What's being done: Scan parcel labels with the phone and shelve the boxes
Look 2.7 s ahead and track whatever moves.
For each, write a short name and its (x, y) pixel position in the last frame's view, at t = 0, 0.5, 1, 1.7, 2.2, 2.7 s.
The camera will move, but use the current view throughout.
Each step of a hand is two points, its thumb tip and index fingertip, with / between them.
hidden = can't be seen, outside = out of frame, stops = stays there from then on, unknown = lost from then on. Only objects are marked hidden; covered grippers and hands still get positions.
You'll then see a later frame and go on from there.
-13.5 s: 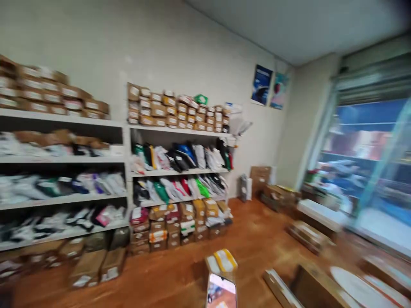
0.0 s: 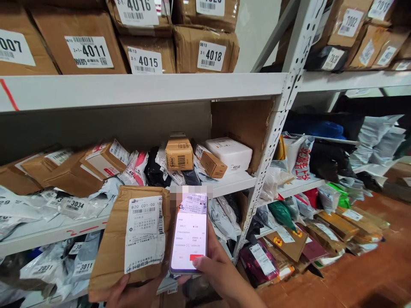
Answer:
right hand: (191, 265)/(197, 213) (192, 262)/(198, 211) (193, 259)/(203, 214) (195, 259)/(205, 213) stops

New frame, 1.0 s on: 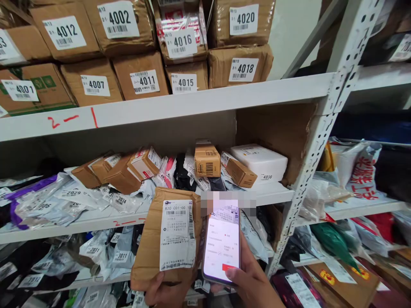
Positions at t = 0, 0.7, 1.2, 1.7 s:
left hand: (181, 255)/(164, 284) (185, 254)/(163, 284) (182, 251)/(166, 285) (186, 249)/(176, 286)

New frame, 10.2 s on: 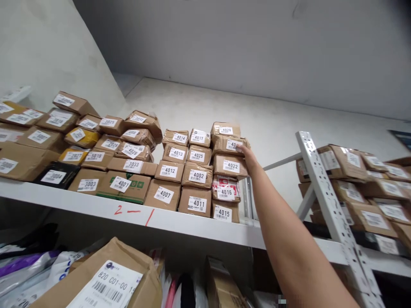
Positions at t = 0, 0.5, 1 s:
right hand: (239, 142)/(234, 142) (247, 164)/(225, 168) (277, 167)/(254, 173)

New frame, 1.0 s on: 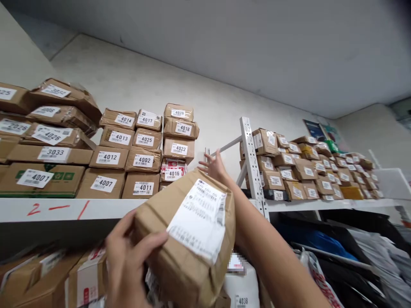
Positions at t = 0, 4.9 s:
crumpled brown taped parcel: (189, 235) (205, 191)

